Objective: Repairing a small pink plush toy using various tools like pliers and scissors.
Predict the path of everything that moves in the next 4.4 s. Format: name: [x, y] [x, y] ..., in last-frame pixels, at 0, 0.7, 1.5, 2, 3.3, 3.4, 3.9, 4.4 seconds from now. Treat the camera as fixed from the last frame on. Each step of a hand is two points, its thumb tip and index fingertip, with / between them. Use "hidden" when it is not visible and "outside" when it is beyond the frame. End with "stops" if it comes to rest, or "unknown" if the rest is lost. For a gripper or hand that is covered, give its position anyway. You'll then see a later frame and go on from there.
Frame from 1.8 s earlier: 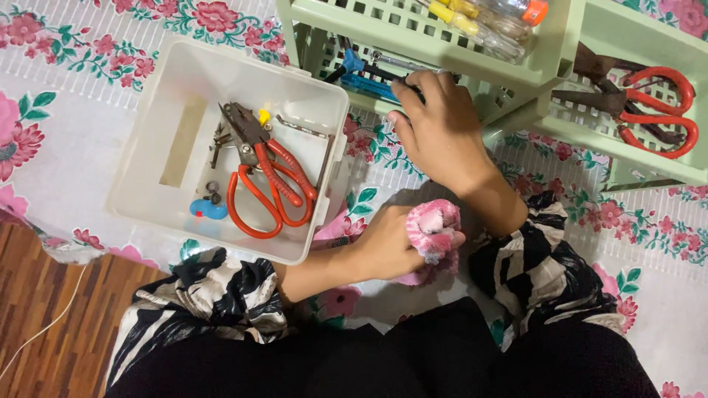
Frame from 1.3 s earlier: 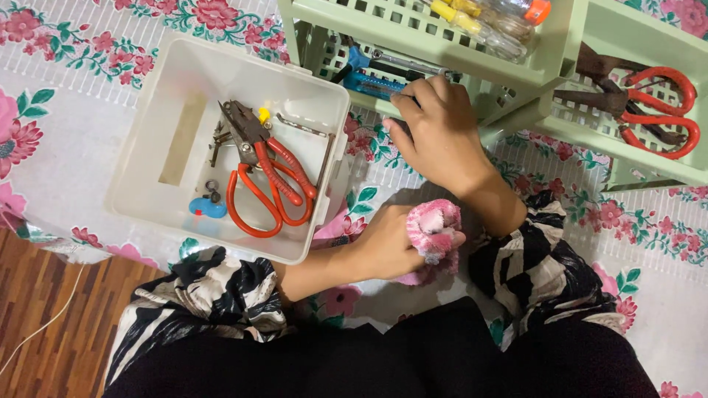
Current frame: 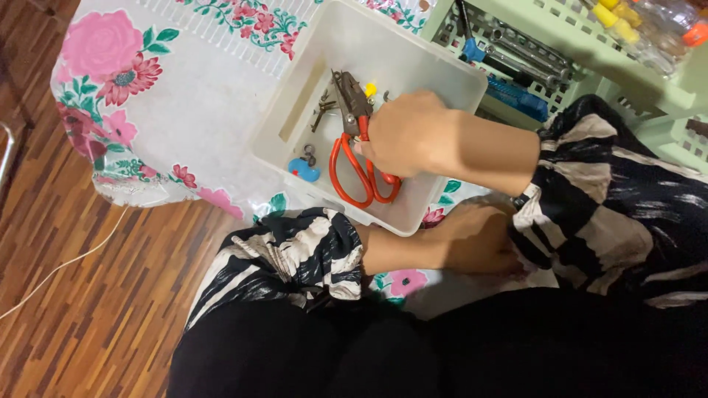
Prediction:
pink and purple cloth: hidden [524, 240] [502, 204] [490, 216] [492, 219] [484, 218] [529, 232] [501, 240]
red-handled pliers: [358, 116] [376, 99] [593, 208] [501, 230] [512, 198] [505, 191] [518, 204] [510, 215]
left hand: [517, 266]/[509, 241] [525, 263]/[527, 237] [509, 168]/[527, 162] [516, 196]/[516, 183] [529, 213]/[534, 189] [517, 199]/[517, 186] [537, 243]/[565, 209] [530, 218]/[533, 210]
right hand: [361, 150]/[401, 149] [384, 123]/[413, 122] [622, 250]/[561, 249] [529, 251]/[504, 235] [527, 246]/[553, 220] [533, 238]/[537, 212] [525, 245]/[523, 233] [519, 257]/[528, 242]

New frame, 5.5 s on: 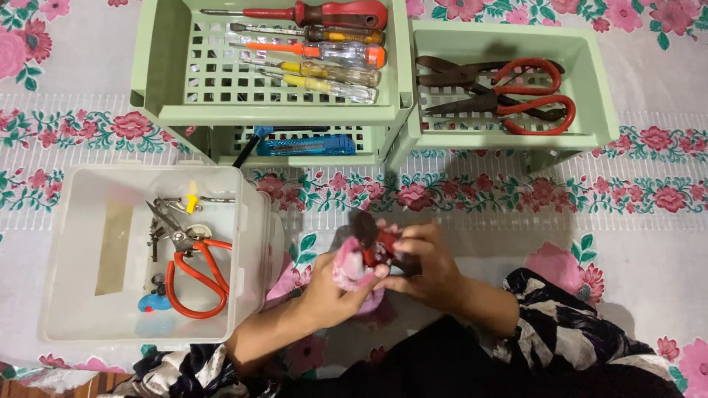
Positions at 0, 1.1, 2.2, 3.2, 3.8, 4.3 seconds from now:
pink and purple cloth: [354, 271] [386, 264] [389, 271] [360, 269] [368, 267] [371, 269]
red-handled pliers: [378, 243] [405, 256] [429, 262] [425, 268] [624, 129] [528, 100]
left hand: [381, 271]/[381, 241] [390, 278]/[393, 224] [397, 283]/[399, 252] [383, 263]/[382, 240] [387, 267]/[387, 251] [392, 271]/[390, 251]
right hand: [382, 286]/[400, 251] [396, 295]/[405, 268] [422, 276]/[417, 267] [411, 275]/[418, 257] [598, 148]/[623, 130] [532, 113]/[545, 107]

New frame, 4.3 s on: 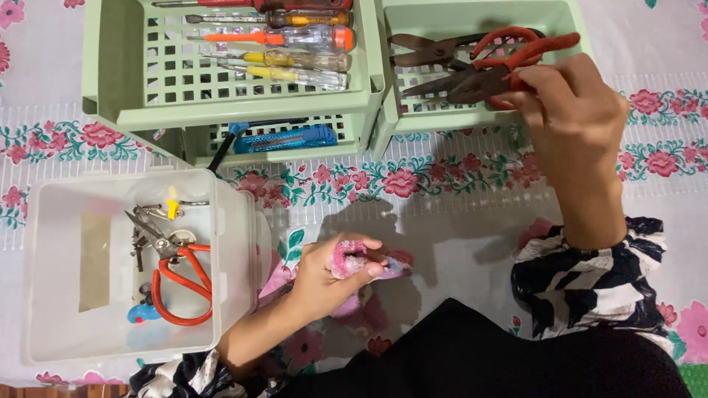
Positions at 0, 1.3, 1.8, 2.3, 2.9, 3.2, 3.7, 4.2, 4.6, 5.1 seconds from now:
pink and purple cloth: [356, 265] [339, 251] hidden hidden [361, 225] [355, 229] [347, 224] [290, 256] [314, 257] [301, 254]
red-handled pliers: [509, 73] [461, 85] stops
orange-handled scissors: [174, 265] [174, 265] [174, 265] [174, 265] [170, 251] [136, 252] [282, 201] [366, 266] [354, 271] [356, 265]
left hand: [377, 266]/[375, 245] [362, 250]/[340, 206] [353, 234]/[331, 204] [374, 226]/[362, 205] [366, 234]/[354, 201] [350, 240]/[336, 195] [359, 256]/[335, 203] [260, 268]/[279, 195] [306, 251]/[317, 224] [288, 247]/[310, 227]
right hand: [514, 87]/[528, 80] [480, 134]/[481, 117] [237, 273]/[214, 254] [125, 287]/[151, 226] [161, 284]/[198, 215] [108, 274]/[162, 208] [327, 274]/[318, 192] [372, 296]/[371, 238] [364, 302]/[359, 256] [368, 298]/[377, 246]

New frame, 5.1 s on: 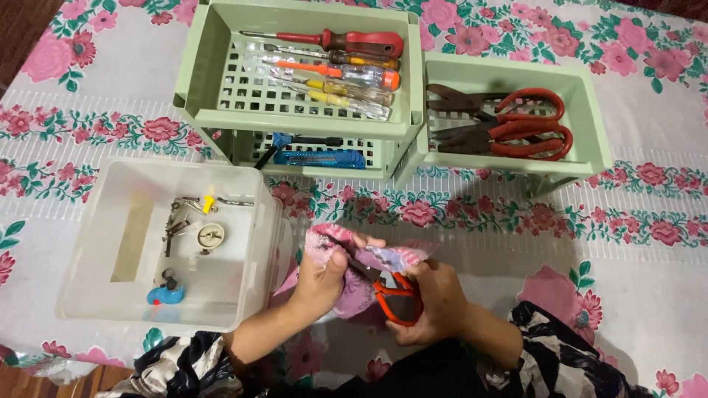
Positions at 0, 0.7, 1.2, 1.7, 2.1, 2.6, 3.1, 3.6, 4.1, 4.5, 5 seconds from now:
pink and purple cloth: [348, 265] [349, 257] [351, 253] [362, 272] [372, 265] [331, 268] [385, 266] [356, 249] [363, 262] [371, 258] [425, 269]
orange-handled scissors: [385, 287] [393, 280] [397, 272] [404, 287] [408, 299] [382, 312] [402, 293] [380, 273] [398, 271] [410, 265] [437, 245]
left hand: [342, 256]/[357, 244] [346, 240]/[357, 238] [345, 239]/[345, 254] [377, 258]/[377, 245] [385, 267]/[393, 239] [334, 257]/[341, 248] [427, 311]/[409, 265] [367, 258]/[365, 234] [397, 264]/[386, 249] [398, 256]/[374, 233] [448, 351]/[431, 266]
right hand: [390, 321]/[406, 272] [397, 317]/[406, 258] [396, 311]/[404, 255] [418, 324]/[401, 257] [439, 316]/[398, 281] [423, 321]/[381, 311] [407, 310]/[401, 280] [423, 300]/[427, 248] [445, 246]/[384, 255] [441, 255]/[389, 251] [422, 306]/[399, 264]

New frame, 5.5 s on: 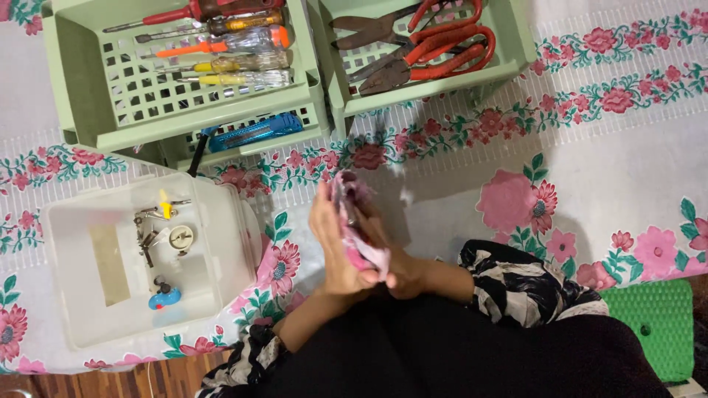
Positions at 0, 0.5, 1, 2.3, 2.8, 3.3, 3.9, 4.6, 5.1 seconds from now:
pink and purple cloth: [356, 227] [323, 229] [286, 245] [305, 242] [305, 239] [310, 244] [303, 277] [340, 251] [306, 247]
orange-handled scissors: [352, 210] [341, 257] [348, 255] [353, 260] [356, 257] [362, 258] [367, 257] [379, 249] [350, 262]
left hand: [386, 263]/[335, 205] [319, 268]/[281, 210] [261, 299]/[260, 222] [261, 272]/[299, 235] [274, 255]/[302, 228] [288, 254]/[320, 234] [256, 308]/[317, 270] [347, 253]/[351, 244] [271, 239]/[299, 225]
right hand: [376, 280]/[353, 225] [347, 296]/[339, 231] [356, 297]/[339, 236] [363, 288]/[339, 239] [362, 287]/[343, 233] [370, 283]/[356, 230] [378, 287]/[360, 238] [408, 244]/[381, 221] [392, 264]/[340, 233]

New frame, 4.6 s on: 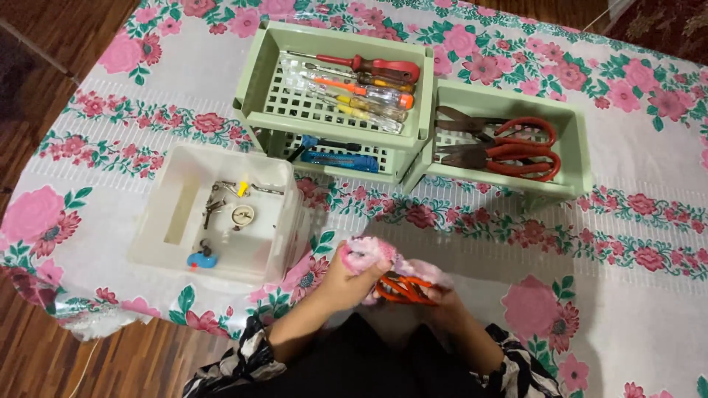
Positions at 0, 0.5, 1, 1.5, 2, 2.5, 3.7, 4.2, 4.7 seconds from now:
pink and purple cloth: [378, 260] [352, 246] [403, 261] [393, 267] [387, 268] [390, 274] [404, 268] [409, 279] [411, 290]
orange-handled scissors: [398, 286] [382, 274] [395, 243] [399, 252] [394, 257] [396, 263] [409, 246] [428, 259] [422, 277]
left hand: [386, 262]/[388, 260] [331, 228]/[352, 228] [390, 302]/[390, 234] [401, 266]/[397, 262] [398, 268]/[390, 270] [403, 276]/[390, 283] [411, 282]/[410, 273] [411, 290]/[418, 275] [406, 295]/[405, 280]
right hand: [428, 288]/[406, 265] [421, 283]/[378, 252] [402, 297]/[403, 258] [378, 282]/[438, 253] [374, 288]/[424, 244] [378, 296]/[421, 249] [419, 300]/[407, 249] [422, 310]/[419, 245] [417, 318]/[429, 247]

